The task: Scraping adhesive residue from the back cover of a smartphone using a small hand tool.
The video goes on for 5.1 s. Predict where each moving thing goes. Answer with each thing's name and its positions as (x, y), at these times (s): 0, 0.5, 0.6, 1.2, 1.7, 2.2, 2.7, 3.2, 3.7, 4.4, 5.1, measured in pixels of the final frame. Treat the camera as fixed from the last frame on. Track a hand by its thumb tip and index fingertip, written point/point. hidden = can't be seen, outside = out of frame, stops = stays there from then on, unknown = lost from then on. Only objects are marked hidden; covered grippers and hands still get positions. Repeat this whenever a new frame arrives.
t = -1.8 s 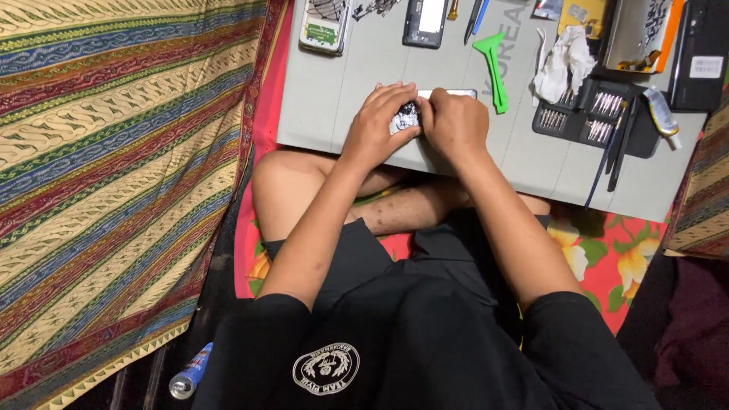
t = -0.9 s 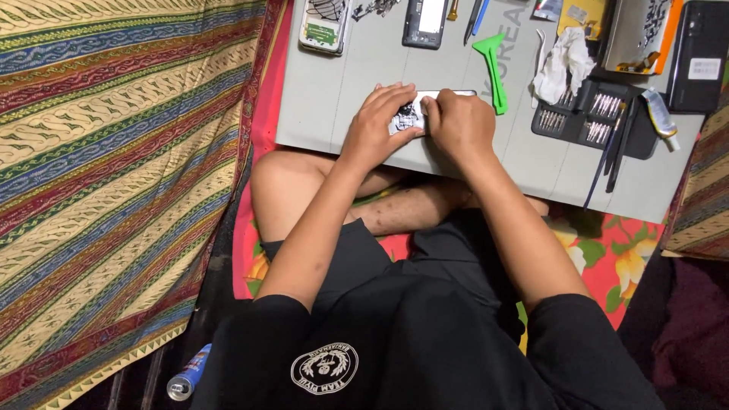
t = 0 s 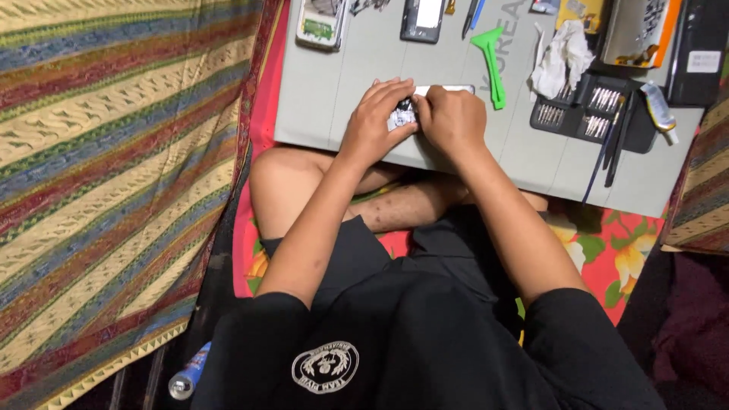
right hand: (420, 101)/(433, 108) (423, 98)/(433, 109) (425, 97)/(439, 108) (420, 104)/(432, 119) (424, 115)/(439, 123) (424, 119)/(431, 123) (430, 115)/(439, 120) (421, 111)/(429, 121) (420, 112)/(428, 123) (422, 109)/(431, 118) (420, 106)/(431, 114)

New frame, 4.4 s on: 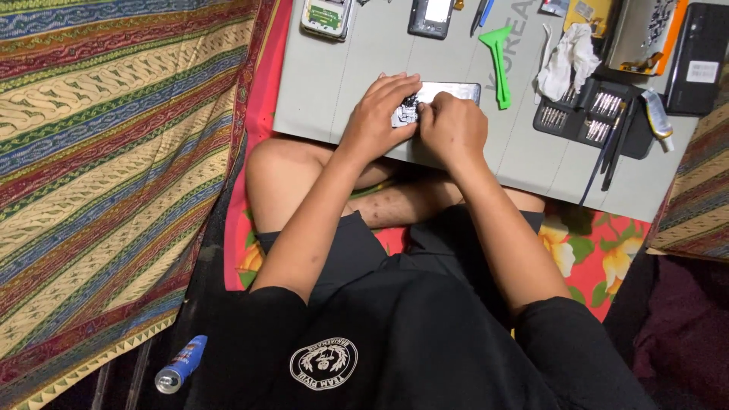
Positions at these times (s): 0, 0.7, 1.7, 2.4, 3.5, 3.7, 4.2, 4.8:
left hand: (414, 124)/(419, 85) (413, 121)/(418, 83) (416, 103)/(400, 105) (414, 100)/(403, 104) (408, 106)/(402, 96) (412, 101)/(404, 98) (405, 95)/(401, 99) (412, 103)/(405, 103)
right hand: (427, 107)/(436, 117) (425, 104)/(436, 112) (449, 87)/(459, 104) stops

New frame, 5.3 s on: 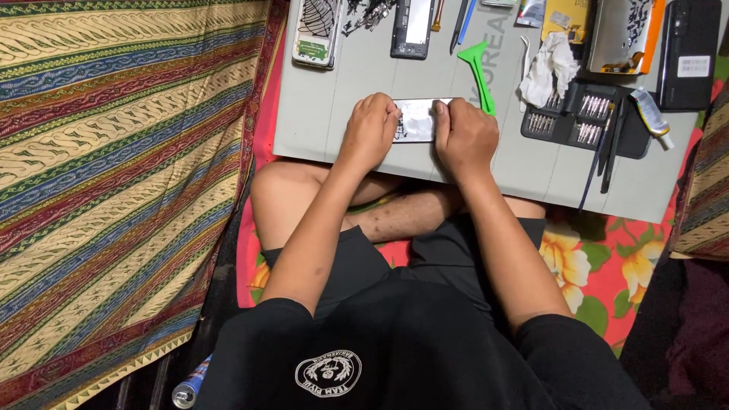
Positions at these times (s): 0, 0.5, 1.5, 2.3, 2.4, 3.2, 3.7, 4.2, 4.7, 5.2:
small metal scraper blade: hidden (415, 116) (418, 116) (407, 126) hidden hidden hidden (417, 106) (418, 104) (423, 102)
right hand: (438, 104)/(448, 118) (424, 118)/(432, 117) (431, 125)/(427, 111) (415, 127)/(412, 126) (414, 125)/(412, 126) (412, 122)/(409, 123) (413, 119)/(412, 129) (422, 104)/(422, 102) (425, 102)/(424, 98) (432, 107)/(430, 93)

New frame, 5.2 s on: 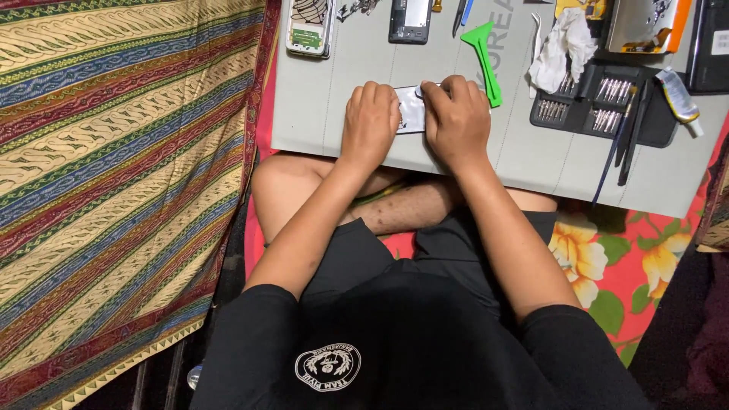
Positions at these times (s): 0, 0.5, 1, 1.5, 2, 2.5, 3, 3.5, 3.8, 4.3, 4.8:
small metal scraper blade: (419, 92) (419, 94) (418, 94) (419, 94) (418, 95) (417, 96) (414, 99) (411, 103) stops
left hand: (394, 103)/(391, 98) (388, 103)/(390, 102) (392, 107)/(389, 104) (392, 111)/(392, 101) (395, 108)/(391, 103) (399, 114)/(394, 95) (393, 111)/(391, 109) (395, 114)/(391, 114) stops
right hand: (429, 97)/(426, 82) (429, 97)/(425, 84) (429, 97)/(427, 84) (428, 97)/(426, 86) (427, 97)/(425, 86) (425, 99)/(424, 87) (422, 106)/(421, 90) (425, 103)/(425, 104) (421, 106)/(421, 106) stops

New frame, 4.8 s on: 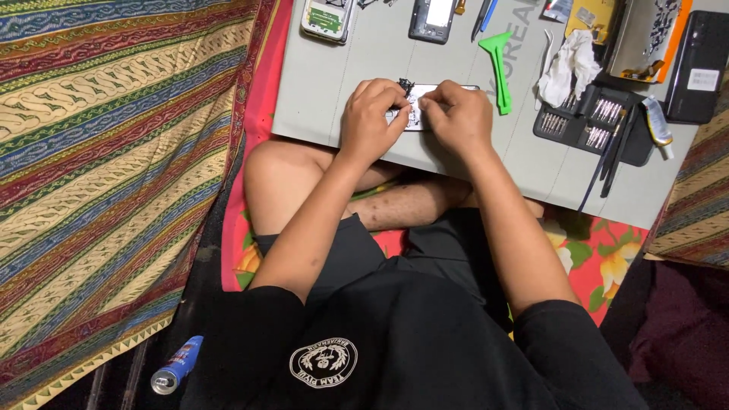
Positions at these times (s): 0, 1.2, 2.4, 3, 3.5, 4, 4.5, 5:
left hand: (406, 109)/(404, 110) (405, 108)/(405, 109) (407, 108)/(403, 93) (407, 109)/(403, 98) (407, 108)/(404, 98) (408, 106)/(403, 100) stops

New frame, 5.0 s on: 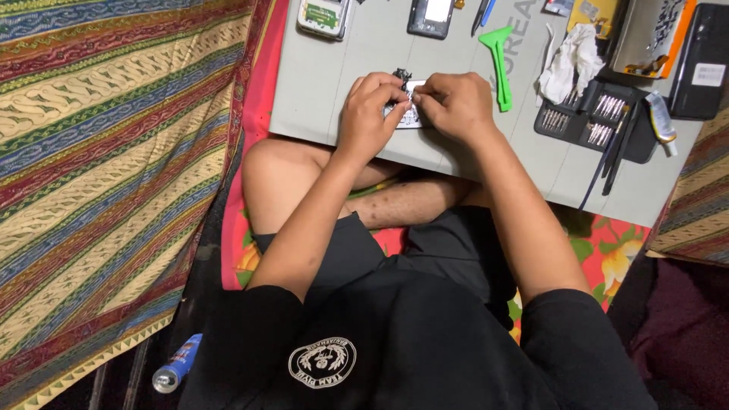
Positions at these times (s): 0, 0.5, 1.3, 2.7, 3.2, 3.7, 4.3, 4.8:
silver smartphone back cover: (420, 105) (420, 103) (431, 103) (431, 101) (429, 103) (429, 105) (436, 106) (435, 105)
small metal scraper blade: (413, 96) (415, 92) (443, 67) (441, 66) (440, 67) (433, 98) (427, 124) (425, 122)
clump of black adhesive residue: (402, 75) (402, 75) (416, 80) (412, 77) (406, 83) (404, 84) (410, 87) (410, 87)
left hand: (405, 104)/(402, 101) (406, 103)/(403, 100) (404, 88)/(402, 93) (402, 93)/(403, 95) (399, 104)/(404, 93) (409, 115)/(411, 96) (408, 130)/(415, 100) (406, 129)/(414, 99)
right hand: (423, 97)/(424, 90) (423, 94)/(425, 89) (447, 68)/(446, 72) (446, 67)/(445, 72) (445, 70)/(444, 73) (443, 102)/(447, 94) (436, 131)/(435, 129) (438, 132)/(435, 129)

